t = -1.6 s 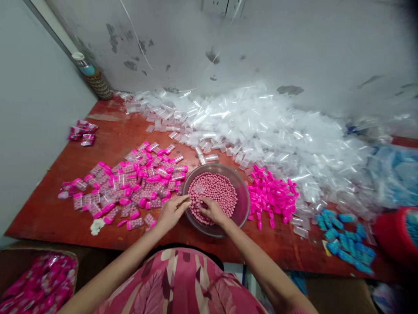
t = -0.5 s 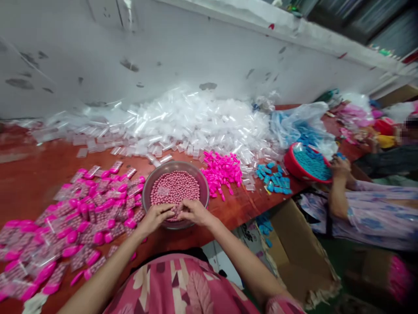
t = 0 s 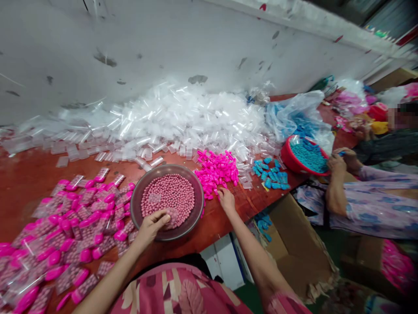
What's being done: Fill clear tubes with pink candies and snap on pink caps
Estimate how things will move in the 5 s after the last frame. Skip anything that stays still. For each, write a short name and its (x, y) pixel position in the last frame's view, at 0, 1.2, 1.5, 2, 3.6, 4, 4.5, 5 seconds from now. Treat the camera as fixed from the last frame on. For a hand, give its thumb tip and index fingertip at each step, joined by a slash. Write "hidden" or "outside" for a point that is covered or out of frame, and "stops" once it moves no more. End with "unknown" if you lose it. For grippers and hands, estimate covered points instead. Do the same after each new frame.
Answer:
clear plastic tube: (169, 217) (172, 229) (172, 233) (161, 219) hidden hidden hidden hidden
pink cap: (217, 190) (180, 222) (179, 228) (172, 215) hidden hidden hidden hidden
clear plastic tube: (157, 161) (157, 161) (157, 161) (157, 161) (157, 161) (156, 162) (155, 190) (147, 218)
left hand: (169, 216)/(171, 210) (175, 227)/(181, 221) (176, 233)/(182, 229) (165, 220)/(173, 212) (113, 209)/(115, 202) (135, 191)/(131, 179) (152, 202)/(155, 203) (151, 220)/(157, 229)
right hand: (219, 190)/(219, 188) (184, 227)/(180, 222) (183, 233)/(179, 231) (188, 219)/(185, 210) (159, 159)/(157, 156) (158, 161)/(154, 159) (157, 176)/(158, 177) (144, 209)/(140, 212)

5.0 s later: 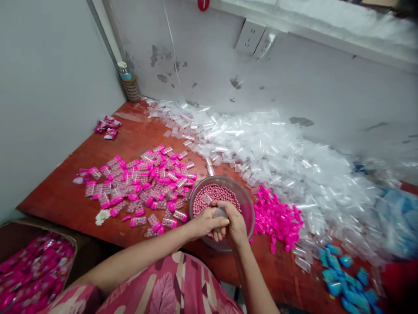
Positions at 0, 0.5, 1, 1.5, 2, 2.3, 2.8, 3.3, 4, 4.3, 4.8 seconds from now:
clear plastic tube: (220, 214) (223, 210) (218, 214) (203, 213) (217, 212) (223, 215) (226, 228) (234, 230) (243, 242) (236, 241) (233, 240)
pink cap: hidden hidden hidden hidden hidden hidden (254, 240) (263, 242) (255, 243) (245, 242) (241, 243)
left hand: (231, 219)/(226, 230) (230, 197)/(227, 185) (206, 201)/(208, 198) (198, 204)/(199, 201) (216, 216)/(220, 208) (224, 220)/(226, 215) (226, 231)/(226, 226) (238, 232)/(239, 229) (244, 246)/(248, 244) (240, 247)/(244, 244) (235, 248)/(235, 250)
right hand: (226, 207)/(218, 205) (225, 211)/(222, 207) (220, 217)/(217, 212) (204, 216)/(202, 214) (217, 221)/(215, 209) (226, 224)/(225, 210) (261, 243)/(260, 239) (262, 244)/(260, 241) (254, 251)/(258, 240) (246, 252)/(247, 244) (240, 253)/(239, 230)

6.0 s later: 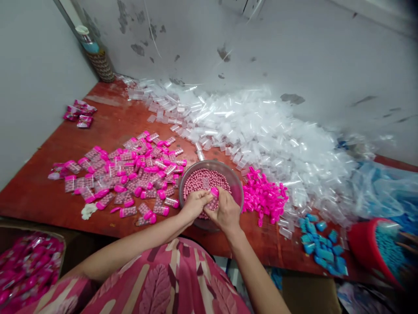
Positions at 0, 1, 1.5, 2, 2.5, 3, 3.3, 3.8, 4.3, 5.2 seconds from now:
clear plastic tube: hidden (208, 194) (198, 186) (210, 191) (216, 202) (214, 199) (214, 198) (218, 200) (221, 200) (219, 212)
pink cap: hidden hidden hidden hidden hidden hidden hidden hidden (263, 212) (228, 214)
left hand: (215, 196)/(213, 201) (192, 193)/(194, 185) (189, 185)/(193, 177) (209, 194)/(211, 190) (214, 206)/(217, 200) (214, 202)/(217, 198) (214, 200)/(215, 196) (218, 201)/(219, 196) (220, 203)/(220, 199) (223, 216)/(228, 213)
right hand: (208, 202)/(216, 187) (215, 181)/(214, 178) (198, 189)/(197, 180) (215, 197)/(214, 188) (221, 210)/(217, 198) (217, 207)/(216, 196) (216, 204)/(215, 200) (222, 207)/(220, 200) (262, 213)/(263, 211) (229, 219)/(227, 212)

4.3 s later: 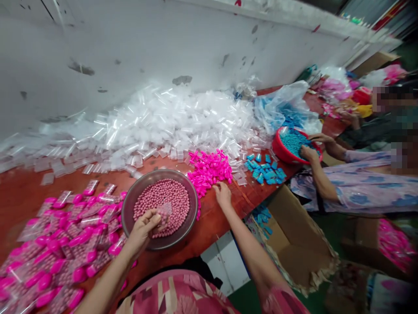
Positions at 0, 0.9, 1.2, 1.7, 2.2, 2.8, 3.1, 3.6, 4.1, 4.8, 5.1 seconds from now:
clear plastic tube: (164, 211) (160, 228) (156, 240) (147, 233) (149, 235) hidden hidden hidden hidden hidden hidden
pink cap: (215, 185) (167, 223) (164, 234) (158, 228) (156, 228) hidden hidden hidden hidden hidden hidden
clear plastic tube: hidden (161, 214) (161, 214) hidden hidden (165, 210) (164, 202) (153, 219) (146, 221) (145, 227) (158, 224)
left hand: (161, 216)/(162, 211) (164, 229)/(171, 220) (161, 238)/(167, 233) (149, 234)/(158, 225) (150, 229)/(157, 219) (135, 231)/(126, 216) (142, 232)/(135, 213) (137, 231)/(133, 213) (143, 229)/(150, 219) (145, 234)/(146, 226) (157, 228)/(160, 220)
right hand: (214, 186)/(215, 183) (169, 228)/(166, 222) (166, 239)/(163, 233) (169, 221)/(166, 217) (153, 218)/(149, 219) (162, 215)/(171, 208) (164, 207)/(163, 206) (150, 226)/(146, 217) (150, 228)/(145, 214) (189, 212)/(187, 204) (200, 211)/(203, 209)

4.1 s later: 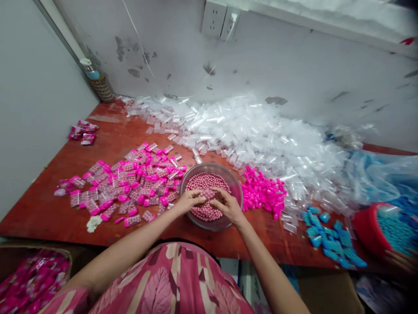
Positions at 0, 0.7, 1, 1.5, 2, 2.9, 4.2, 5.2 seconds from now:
clear plastic tube: (208, 194) (205, 198) (213, 203) (213, 207) (222, 215) (219, 214) (213, 202) (201, 192)
pink cap: hidden hidden (238, 218) (248, 224) (246, 220) (225, 221) (222, 202) (206, 188)
left hand: (207, 199)/(209, 195) (206, 203)/(206, 198) (216, 205)/(215, 201) (217, 209)/(216, 206) (225, 214)/(225, 214) (218, 212)/(221, 211) (216, 202)/(222, 199) (196, 188)/(201, 183)
right hand: (212, 202)/(210, 189) (239, 212)/(237, 206) (237, 219)/(240, 220) (247, 227)/(251, 224) (244, 220)/(246, 215) (229, 224)/(230, 216) (237, 211)/(233, 199) (213, 192)/(209, 183)

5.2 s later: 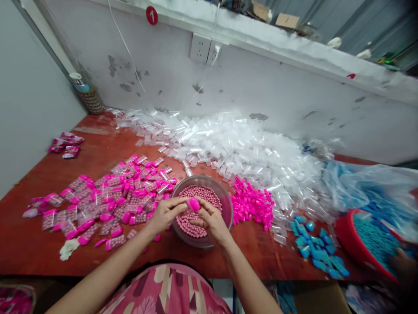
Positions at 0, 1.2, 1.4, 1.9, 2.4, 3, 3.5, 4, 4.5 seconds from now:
clear plastic tube: hidden (194, 197) (194, 201) (196, 208) (189, 206) (193, 212) (205, 221) (215, 231) (207, 232)
pink cap: hidden hidden hidden hidden hidden hidden (232, 231) (227, 235) (214, 227)
left hand: (184, 204)/(189, 199) (195, 206)/(193, 191) (195, 211)/(197, 195) (182, 222)/(181, 206) (183, 213)/(186, 200) (197, 214)/(197, 210) (203, 216)/(206, 215) (216, 229)/(220, 226) (209, 234)/(215, 228)
right hand: (201, 208)/(197, 198) (198, 193)/(195, 187) (197, 206)/(196, 197) (197, 206)/(195, 207) (190, 213)/(188, 202) (240, 214)/(237, 210) (232, 233)/(232, 232) (234, 242)/(233, 236) (220, 233)/(218, 224)

